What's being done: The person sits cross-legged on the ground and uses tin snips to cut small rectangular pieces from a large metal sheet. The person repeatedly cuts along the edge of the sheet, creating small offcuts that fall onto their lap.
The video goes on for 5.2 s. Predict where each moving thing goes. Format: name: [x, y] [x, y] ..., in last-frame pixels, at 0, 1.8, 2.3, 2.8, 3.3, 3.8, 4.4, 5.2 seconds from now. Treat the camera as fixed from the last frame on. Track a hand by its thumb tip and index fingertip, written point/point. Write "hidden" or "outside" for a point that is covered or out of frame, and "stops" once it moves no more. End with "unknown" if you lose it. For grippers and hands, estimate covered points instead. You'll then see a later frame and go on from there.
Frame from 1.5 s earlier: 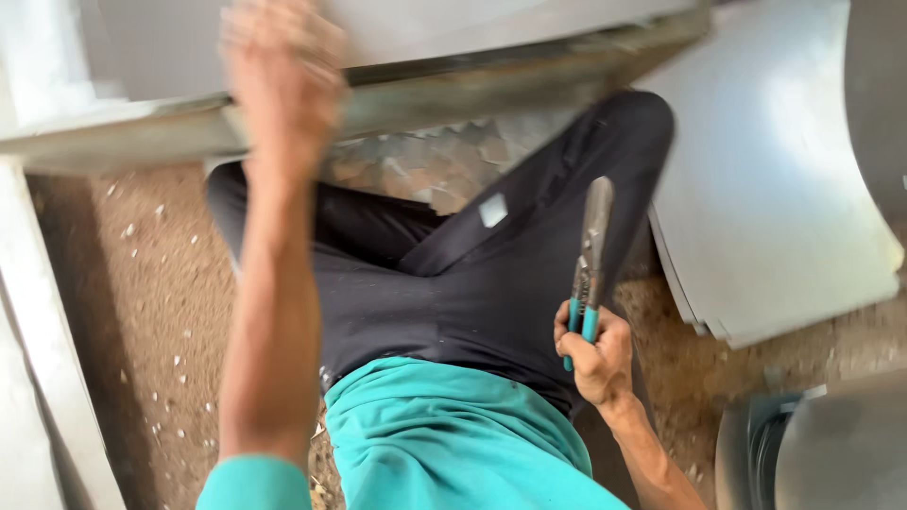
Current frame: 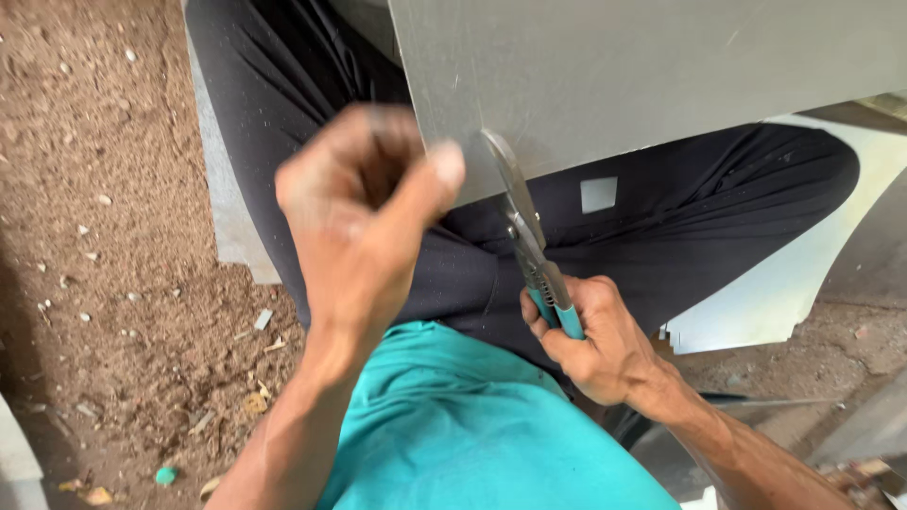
tin snips with teal handles: [529, 241] [639, 301] [567, 291] [547, 271] [554, 268] [632, 278] [638, 267] [606, 277]
large grey metal sheet: [638, 71] [571, 174] [713, 171] [671, 170] [661, 175] [475, 136] [463, 132] [488, 117]
left hand: [461, 126]/[445, 132] [627, 260]/[600, 209] [482, 223]/[493, 206] [486, 223]/[495, 213] [511, 98]/[494, 167] [658, 219]/[651, 199] [646, 222]/[637, 203] outside
right hand: [548, 332]/[535, 321] [613, 378]/[609, 363] [563, 401]/[533, 337] [540, 380]/[517, 328] [564, 367]/[546, 346] [580, 373]/[575, 307] [594, 345]/[591, 330] [575, 345]/[561, 337]

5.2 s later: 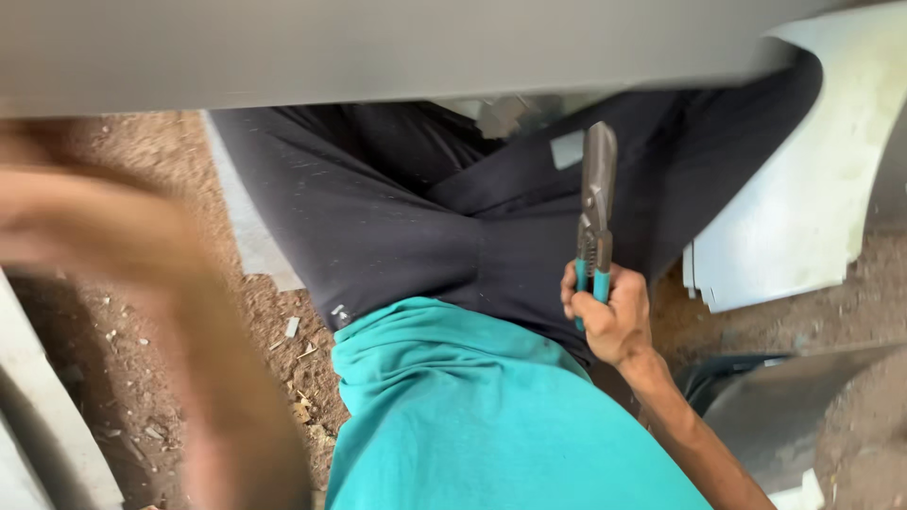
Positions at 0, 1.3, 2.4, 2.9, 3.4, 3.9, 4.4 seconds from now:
tin snips with teal handles: [595, 220] [495, 200] [634, 221] [683, 246] [579, 228] [500, 206] [505, 198]
large grey metal sheet: [397, 45] [551, 52] [418, 100] [394, 81] [465, 81] [554, 53] [539, 47]
left hand: outside [346, 4]/[358, 87] [612, 170]/[610, 156] [686, 144]/[662, 140] [242, 121]/[272, 112] [397, 162]/[407, 144] [396, 156]/[397, 139]
right hand: [578, 294]/[564, 290] [526, 289]/[512, 284] [609, 313]/[595, 295] [641, 320]/[632, 307] [579, 316]/[565, 307] [516, 318]/[483, 257] [529, 287]/[517, 284]

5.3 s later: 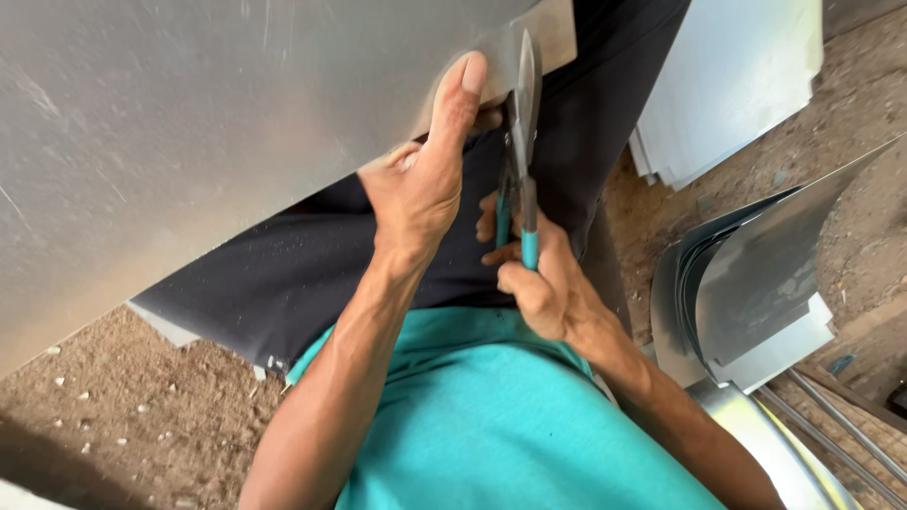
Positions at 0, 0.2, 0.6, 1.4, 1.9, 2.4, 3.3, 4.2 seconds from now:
tin snips with teal handles: [520, 153] [519, 150] [514, 142] [539, 222] [628, 235] [542, 178] [345, 196] [415, 202]
large grey metal sheet: [213, 120] [216, 124] [212, 128] [240, 13] outside [758, 36] stops
left hand: [472, 82]/[469, 65] [471, 95]/[467, 71] [470, 92]/[464, 75] [458, 168]/[410, 107] outside/[848, 100] unknown
right hand: [510, 275]/[485, 207] [508, 273]/[486, 207] [497, 242]/[493, 242] [527, 271]/[514, 263] [593, 276]/[580, 258] [541, 252]/[524, 244] [420, 320]/[359, 264] [493, 285]/[449, 265]

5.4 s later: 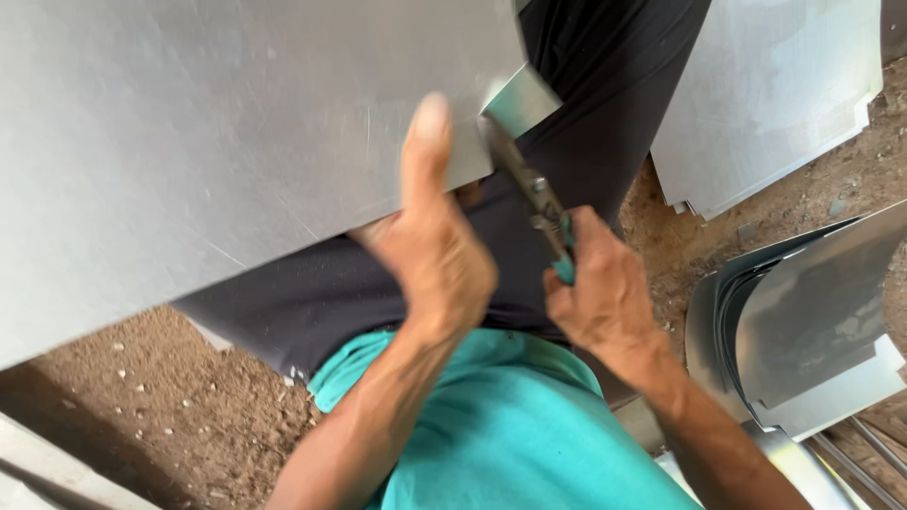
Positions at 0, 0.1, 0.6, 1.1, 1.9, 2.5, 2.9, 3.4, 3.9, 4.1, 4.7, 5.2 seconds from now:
tin snips with teal handles: [536, 195] [559, 217] [539, 214] [414, 235] [431, 213] [502, 179] [500, 166] [547, 173] [497, 192] [446, 221] [348, 217] [365, 210]
large grey metal sheet with patches: [227, 127] [228, 145] [208, 144] [428, 27] [404, 54] [231, 124] [227, 130] [199, 110] [155, 98] [301, 48] [344, 34] [333, 21]
left hand: [455, 87]/[438, 102] [490, 84]/[468, 95] outside [257, 225]/[263, 205] [151, 110]/[223, 175] [436, 105]/[436, 91] [429, 113]/[430, 94] [437, 125]/[419, 92] outside [116, 181]/[186, 157] [182, 231]/[194, 210] outside/[81, 165]
right hand: [562, 271]/[561, 254] [574, 280]/[569, 266] [547, 300]/[541, 299] [460, 352]/[423, 290] [492, 306]/[473, 294] [485, 306]/[466, 238] [473, 280]/[467, 270] [536, 264]/[534, 256] [516, 279]/[507, 279] [481, 306]/[463, 293] [404, 337]/[365, 276] [418, 297]/[417, 291]

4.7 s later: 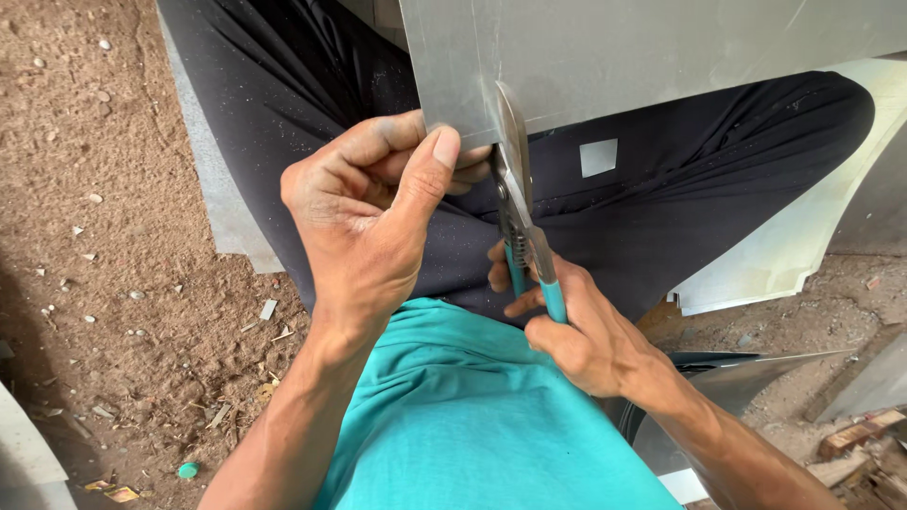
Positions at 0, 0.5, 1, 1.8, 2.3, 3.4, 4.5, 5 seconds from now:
tin snips with teal handles: [520, 201] [517, 200] [657, 292] [638, 250] [692, 295] [557, 217] [655, 236] [655, 229]
large grey metal sheet with patches: [624, 54] [650, 49] [421, 64] [387, 68] [423, 40] [664, 86] [392, 51] [393, 62]
left hand: [437, 149]/[443, 133] outside/[433, 47] [673, 199]/[665, 194] [640, 203]/[634, 185] [813, 233]/[767, 191] [499, 166]/[502, 152] [663, 171]/[651, 151] [664, 169]/[652, 146]
right hand: [536, 332]/[495, 258] [536, 298]/[526, 291] [612, 374]/[596, 308] [593, 329]/[579, 319] [641, 346]/[634, 329] [557, 333]/[527, 274] [597, 331]/[592, 269] [599, 310]/[592, 297]

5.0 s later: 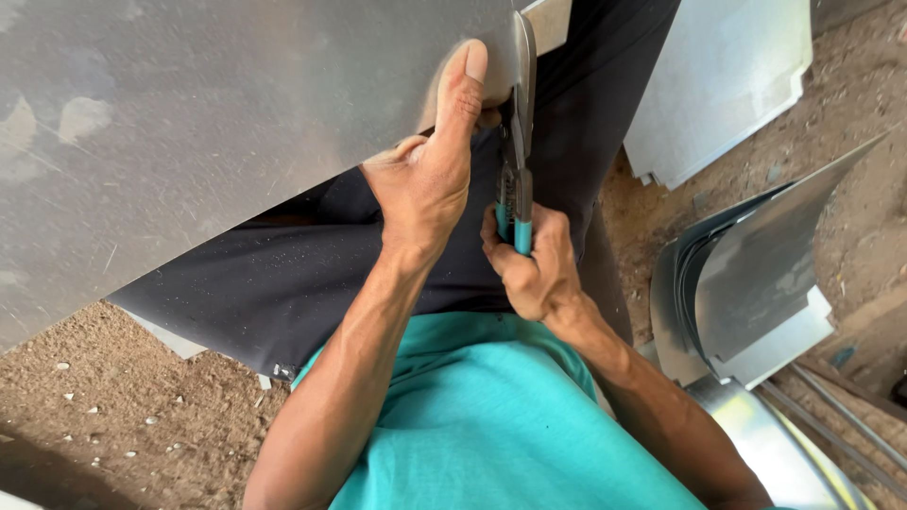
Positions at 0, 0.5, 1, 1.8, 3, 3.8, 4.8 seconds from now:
tin snips with teal handles: [519, 139] [511, 160] [574, 266] [532, 151] [355, 182] [497, 207] [518, 172]
large grey metal sheet with patches: [213, 113] [192, 53] [680, 74] [733, 36] stops
large pale grey metal sheet: hidden hidden outside outside outside [134, 97] [237, 131]
left hand: [467, 83]/[454, 62] [440, 100]/[399, 61] [648, 215]/[646, 190] outside [154, 196]/[151, 170] [247, 154]/[300, 204] [453, 129]/[446, 120]
right hand: [503, 248]/[498, 236] [530, 247]/[521, 242] [560, 263]/[555, 260] [537, 237]/[524, 229] [429, 294]/[376, 244] [540, 282]/[489, 244] [534, 267]/[524, 256]

